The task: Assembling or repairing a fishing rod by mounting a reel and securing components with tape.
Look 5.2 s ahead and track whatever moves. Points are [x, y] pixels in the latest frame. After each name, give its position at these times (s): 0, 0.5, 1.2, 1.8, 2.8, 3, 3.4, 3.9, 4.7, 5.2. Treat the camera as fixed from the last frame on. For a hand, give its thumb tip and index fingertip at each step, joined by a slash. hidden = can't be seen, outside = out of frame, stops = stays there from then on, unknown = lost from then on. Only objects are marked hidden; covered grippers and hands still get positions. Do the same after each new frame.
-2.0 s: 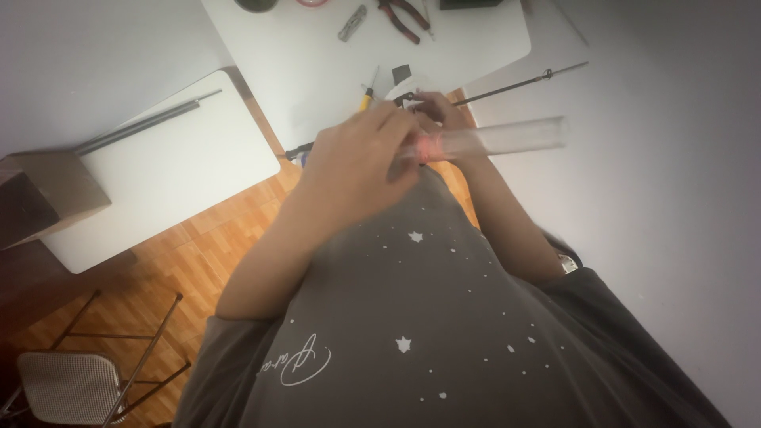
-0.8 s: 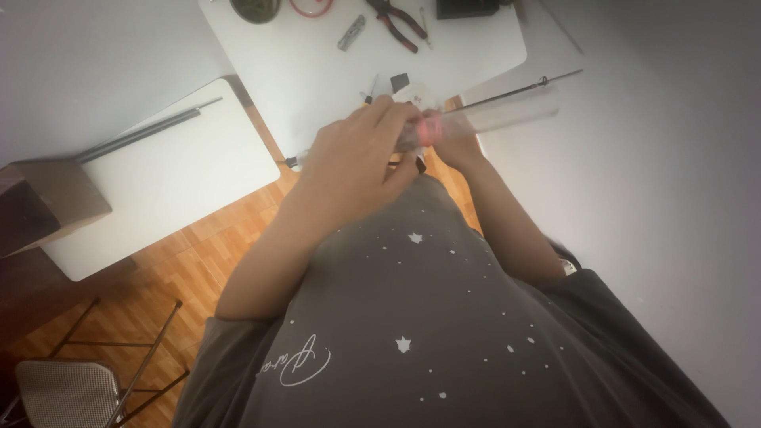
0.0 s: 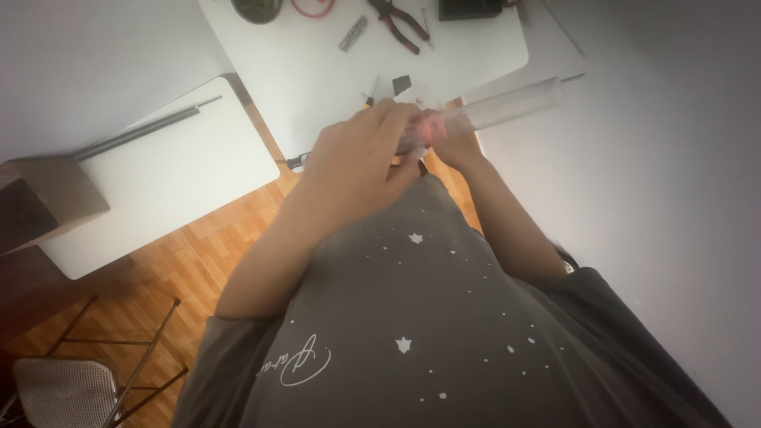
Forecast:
clear plastic tube with pink band: [433, 128] [442, 139] [451, 141] [447, 127] [445, 125] [451, 134] [450, 134] [449, 140] [445, 135] [445, 128]
left hand: [413, 154]/[411, 118] [409, 157]/[415, 126] [418, 160]/[438, 123] [414, 156]/[432, 110] [414, 156]/[431, 117] [413, 156]/[435, 125] [412, 154]/[439, 120] [409, 158]/[435, 119] [410, 155]/[423, 125] [412, 155]/[432, 110]
right hand: [425, 124]/[417, 119] [410, 132]/[420, 113] [411, 133]/[405, 121] [420, 127]/[413, 105] [413, 135]/[409, 125] [407, 131]/[400, 120] [401, 130]/[397, 116] [402, 134]/[404, 123] [414, 133]/[412, 127] [416, 124]/[407, 117]

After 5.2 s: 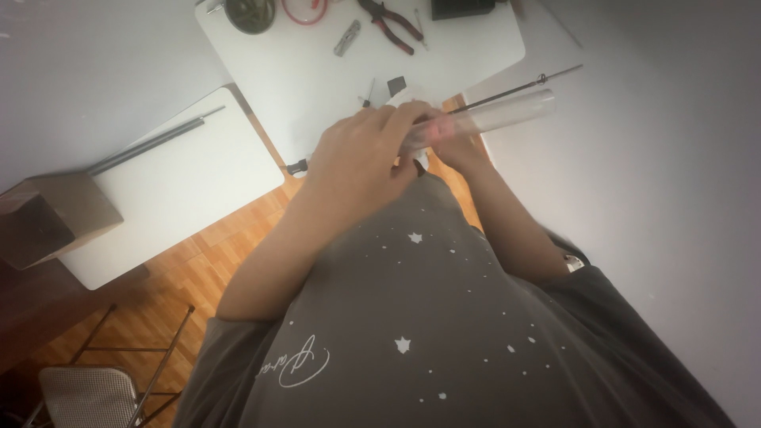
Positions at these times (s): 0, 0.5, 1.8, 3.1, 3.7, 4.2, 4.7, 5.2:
clear plastic tube with pink band: [441, 128] [440, 135] [437, 137] [434, 143] [427, 138] [429, 138] [419, 128] [416, 132]
left hand: [409, 157]/[427, 112] [404, 159]/[418, 125] [410, 161]/[411, 134] [402, 156]/[413, 131] [402, 160]/[413, 130] [402, 158]/[410, 129] [400, 154]/[410, 117] [398, 158]/[394, 128]
right hand: [417, 125]/[408, 119] [411, 127]/[415, 111] [415, 134]/[418, 123] [404, 139]/[409, 116] [418, 135]/[420, 133] [405, 135]/[410, 107] [416, 128]/[420, 129] [411, 131]/[409, 126]

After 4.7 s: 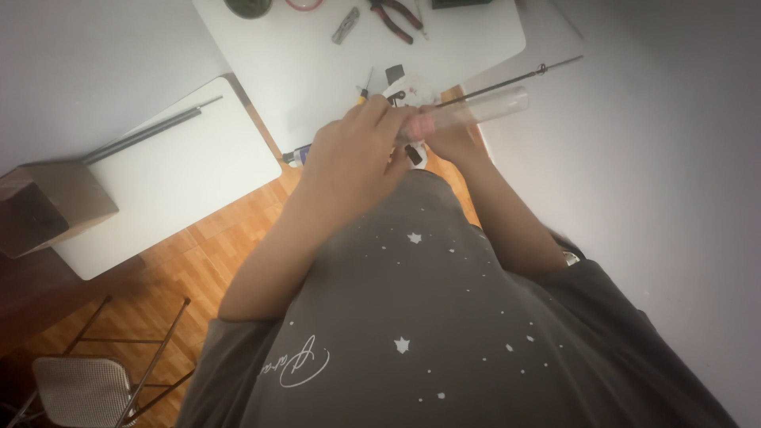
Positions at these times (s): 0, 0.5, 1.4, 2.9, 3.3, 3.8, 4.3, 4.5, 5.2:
clear plastic tube with pink band: [420, 125] [416, 128] [420, 126] [410, 135] [418, 133] [410, 141] [422, 155] [422, 159] [428, 149]
left hand: [400, 151]/[411, 114] [398, 155]/[394, 124] [394, 151]/[402, 117] [388, 151]/[394, 126] [387, 154]/[406, 121] [391, 157]/[399, 132] [410, 172]/[412, 143] [407, 182]/[420, 145] [409, 173]/[425, 140]
right hand: [416, 123]/[420, 124] [410, 126]/[409, 121] [407, 121]/[408, 102] [407, 134]/[403, 127] [407, 132]/[412, 108] [405, 137]/[414, 124] [408, 155]/[410, 108] [408, 164]/[406, 128] [413, 152]/[414, 108]

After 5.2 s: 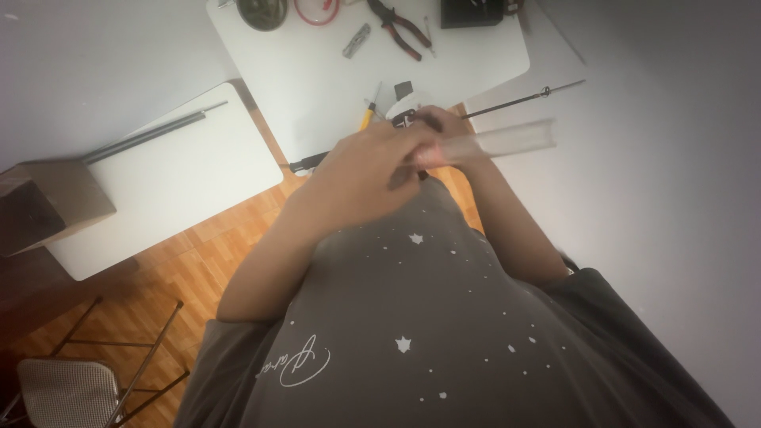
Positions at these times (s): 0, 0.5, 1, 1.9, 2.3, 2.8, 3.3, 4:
left hand: [414, 177]/[430, 145] [416, 179]/[426, 156] [411, 180]/[424, 149] [410, 172]/[423, 145] [412, 166]/[419, 132] [413, 164]/[420, 135] [414, 167]/[433, 128] [416, 173]/[432, 136]
right hand: [413, 159]/[415, 117] [415, 173]/[407, 135] [406, 167]/[415, 128] [410, 160]/[415, 133] [404, 142]/[415, 126] [411, 141]/[417, 128] [414, 152]/[398, 126] [408, 150]/[409, 131]

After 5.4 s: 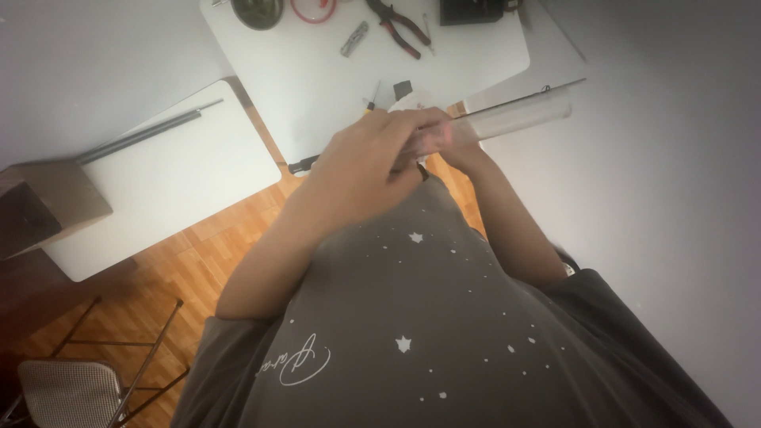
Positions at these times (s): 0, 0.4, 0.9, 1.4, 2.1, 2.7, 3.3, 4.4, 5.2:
clear plastic tube with pink band: [445, 134] [458, 130] [462, 128] [457, 135] [462, 131] [452, 140] [448, 147] [445, 131] [439, 144]
left hand: [410, 166]/[431, 115] [433, 166]/[457, 111] [420, 164]/[447, 119] [412, 162]/[447, 122] [410, 164]/[449, 120] [407, 166]/[435, 115] [412, 164]/[431, 134] [404, 152]/[421, 123] [404, 162]/[415, 137]
right hand: [415, 138]/[415, 119] [421, 138]/[417, 117] [421, 136]/[420, 131] [413, 146]/[414, 127] [413, 130]/[413, 115] [410, 126]/[408, 122] [409, 155]/[413, 125] [402, 131]/[403, 109] [403, 138]/[406, 102]

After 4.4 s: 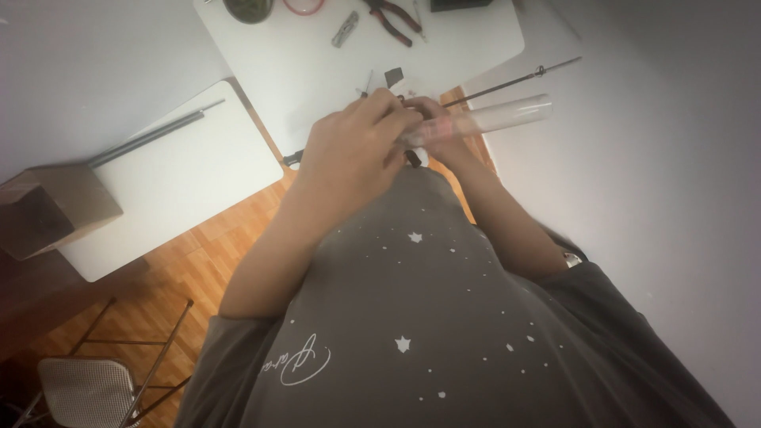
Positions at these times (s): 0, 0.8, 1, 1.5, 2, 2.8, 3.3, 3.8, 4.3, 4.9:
clear plastic tube with pink band: [440, 128] [434, 142] [433, 139] [433, 136] [436, 131] [434, 139] [434, 137] [433, 136] [432, 145] [433, 144]
left hand: [399, 150]/[415, 120] [399, 160]/[410, 135] [397, 158]/[402, 129] [399, 159]/[407, 130] [395, 161]/[405, 124] [393, 162]/[404, 132] [401, 166]/[417, 131] [398, 165]/[410, 132] [396, 167]/[406, 135] [398, 165]/[414, 135]
right hand: [402, 128]/[403, 106] [402, 135]/[405, 99] [403, 135]/[405, 111] [410, 127]/[415, 116] [411, 131]/[411, 116] [409, 128]/[413, 118] [410, 139]/[414, 123] [413, 131]/[416, 119] [413, 136]/[421, 125] [412, 147]/[419, 125]

